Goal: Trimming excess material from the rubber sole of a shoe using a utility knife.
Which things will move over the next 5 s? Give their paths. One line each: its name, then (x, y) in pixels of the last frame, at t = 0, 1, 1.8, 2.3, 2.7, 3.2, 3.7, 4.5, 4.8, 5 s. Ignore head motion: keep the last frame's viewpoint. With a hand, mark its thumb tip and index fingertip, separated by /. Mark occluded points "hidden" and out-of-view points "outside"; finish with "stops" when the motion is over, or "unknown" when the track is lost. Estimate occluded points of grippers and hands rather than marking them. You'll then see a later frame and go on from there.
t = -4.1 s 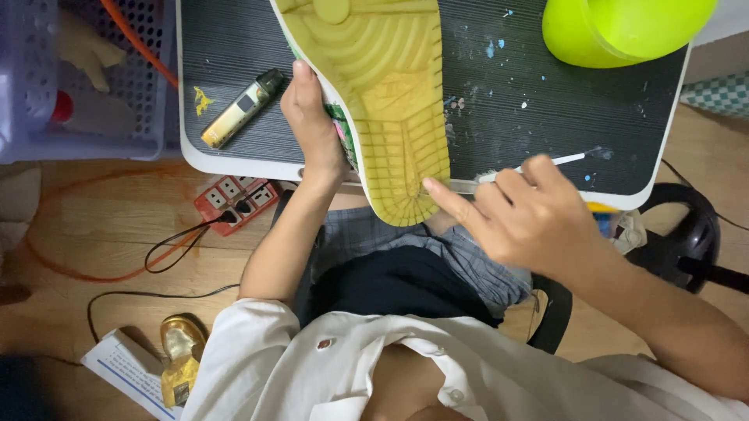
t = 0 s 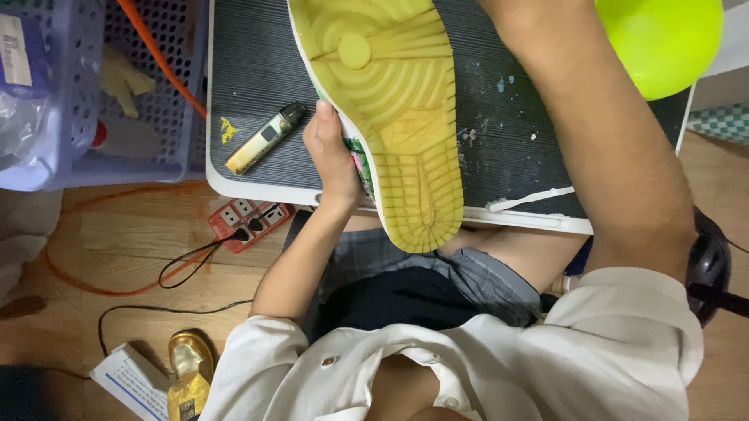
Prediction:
sneaker with yellow rubber sole: (389, 105) (397, 122) (399, 121) (419, 133) (424, 136) (425, 137) (427, 150) (427, 137) stops
yellow-handled utility knife: hidden (577, 97) (587, 170) (569, 199) (537, 252) (545, 248) (531, 241) (556, 254) (554, 234) (556, 259)
left hand: (324, 97)/(352, 124) (321, 107)/(349, 127) (327, 106)/(358, 120) (361, 104)/(387, 130) (368, 104)/(375, 143) (367, 104)/(367, 143) (369, 109)/(373, 140) (369, 103)/(381, 139) stops

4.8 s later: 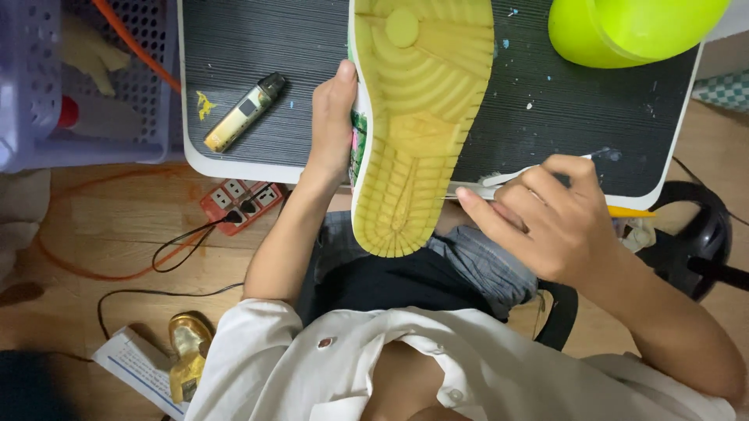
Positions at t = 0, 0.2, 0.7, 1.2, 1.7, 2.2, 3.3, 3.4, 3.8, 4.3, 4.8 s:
yellow-handled utility knife: (550, 206) (551, 232) (545, 213) (548, 213) (528, 233) (525, 235) (517, 234) (516, 227) (509, 233) (506, 218) (507, 206)
left hand: (352, 67)/(369, 107) (353, 68)/(370, 106) (351, 66)/(366, 108) (352, 65)/(368, 107) (353, 67)/(371, 106) (353, 67)/(366, 109) (352, 67)/(364, 111) (351, 66)/(363, 111) (353, 72)/(361, 111) (354, 71)/(352, 114) (354, 71)/(351, 114)
right hand: (485, 187)/(459, 194) (471, 210)/(457, 212) (482, 197)/(464, 197) (484, 189)/(462, 192) (458, 213)/(454, 217) (446, 214)/(452, 218) (432, 215)/(449, 225) (439, 208)/(443, 213) (438, 213)/(443, 216) (448, 206)/(439, 215) (458, 200)/(442, 209)

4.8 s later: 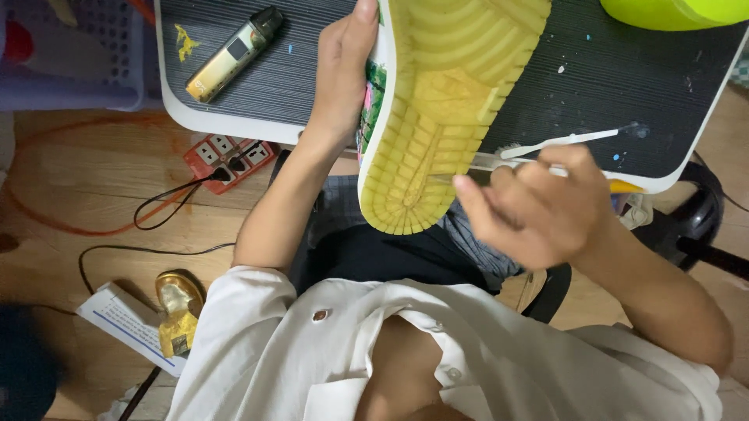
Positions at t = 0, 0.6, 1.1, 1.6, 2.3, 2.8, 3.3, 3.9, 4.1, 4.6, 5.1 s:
yellow-handled utility knife: (536, 184) (537, 179) (557, 167) (569, 189) (563, 194) (569, 196) (550, 186) (538, 187) (553, 169) (560, 177) (576, 176)
left hand: (370, 7)/(360, 62) (370, 8)/(369, 61) (368, 4)/(370, 60) (369, 3)/(371, 61) outside/(373, 60) (375, 1)/(380, 63) (371, 0)/(362, 55) (372, 6)/(359, 62) (373, 9)/(364, 64) (369, 2)/(359, 54) (372, 1)/(378, 60)
right hand: (479, 173)/(460, 183) (466, 168)/(458, 182) (505, 159)/(504, 165) (505, 186)/(478, 179) (495, 183)/(476, 182) (483, 180)/(475, 185) (502, 172)/(479, 175) (488, 170)/(483, 172) (521, 161)/(513, 163) (518, 178)/(485, 174) (524, 164)/(487, 172)

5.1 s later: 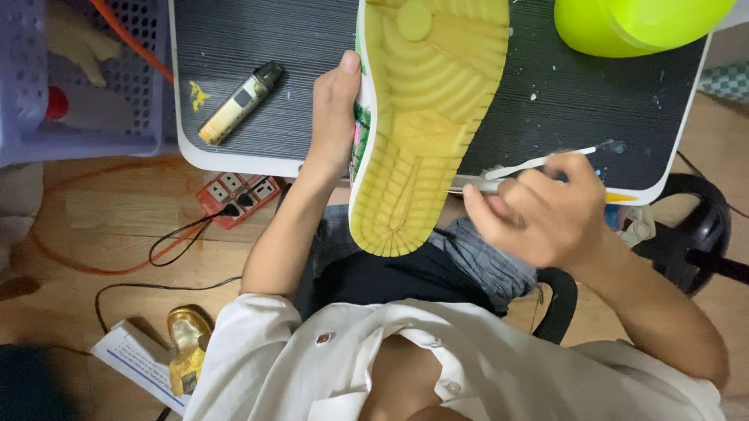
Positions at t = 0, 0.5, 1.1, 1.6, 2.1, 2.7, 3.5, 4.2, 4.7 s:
sneaker with yellow rubber sole: (420, 101) (426, 103) (430, 107) (433, 111) (426, 113) (429, 110) (428, 107) (429, 109) (433, 113)
yellow-handled utility knife: (544, 194) (535, 199) (524, 203) (535, 197) (556, 174) (580, 173) (573, 176) (597, 188) (595, 164)
left hand: (355, 57)/(364, 103) (357, 60)/(360, 107) (363, 66)/(360, 110) (365, 67)/(366, 109) (361, 68)/(364, 112) (363, 65)/(368, 112) (362, 63)/(363, 110) (366, 64)/(377, 110) (373, 68)/(357, 113)
right hand: (498, 186)/(466, 195) (474, 197)/(465, 196) (471, 195)/(467, 196) (511, 190)/(482, 190) (549, 167)/(502, 159) (554, 154)/(496, 156) (531, 135)/(515, 153) (530, 149)/(517, 161) (578, 133)/(529, 154)

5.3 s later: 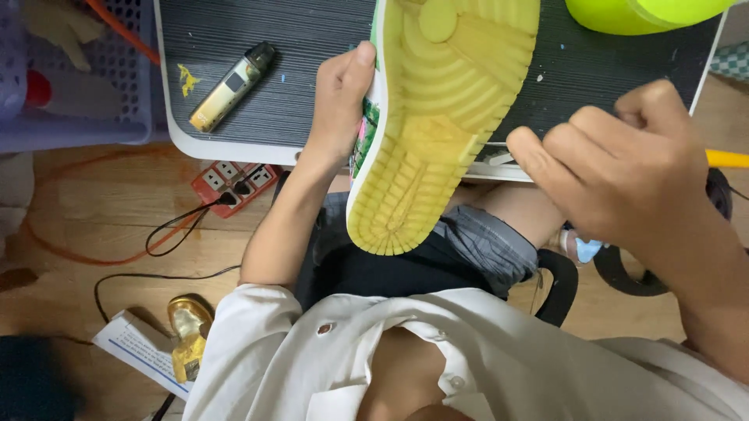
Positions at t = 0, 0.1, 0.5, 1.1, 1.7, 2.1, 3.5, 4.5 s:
sneaker with yellow rubber sole: (433, 101) (431, 99) (434, 100) (445, 118) stops
yellow-handled utility knife: (626, 153) (627, 159) (633, 166) (634, 173) (621, 174) (621, 166) (598, 189) (611, 219)
left hand: (371, 50)/(356, 97) (369, 49)/(359, 98) (373, 51)/(353, 96) (389, 67)/(375, 108) (389, 70)/(372, 108) (389, 73)/(374, 111) (387, 63)/(393, 104) (389, 68)/(412, 97)
right hand: (562, 111)/(547, 149) (571, 117)/(543, 143) (555, 133)/(546, 167) (585, 160)/(530, 175) (583, 155)/(567, 147) (581, 153)/(567, 134) (570, 180)/(556, 142) (581, 194)/(576, 177)

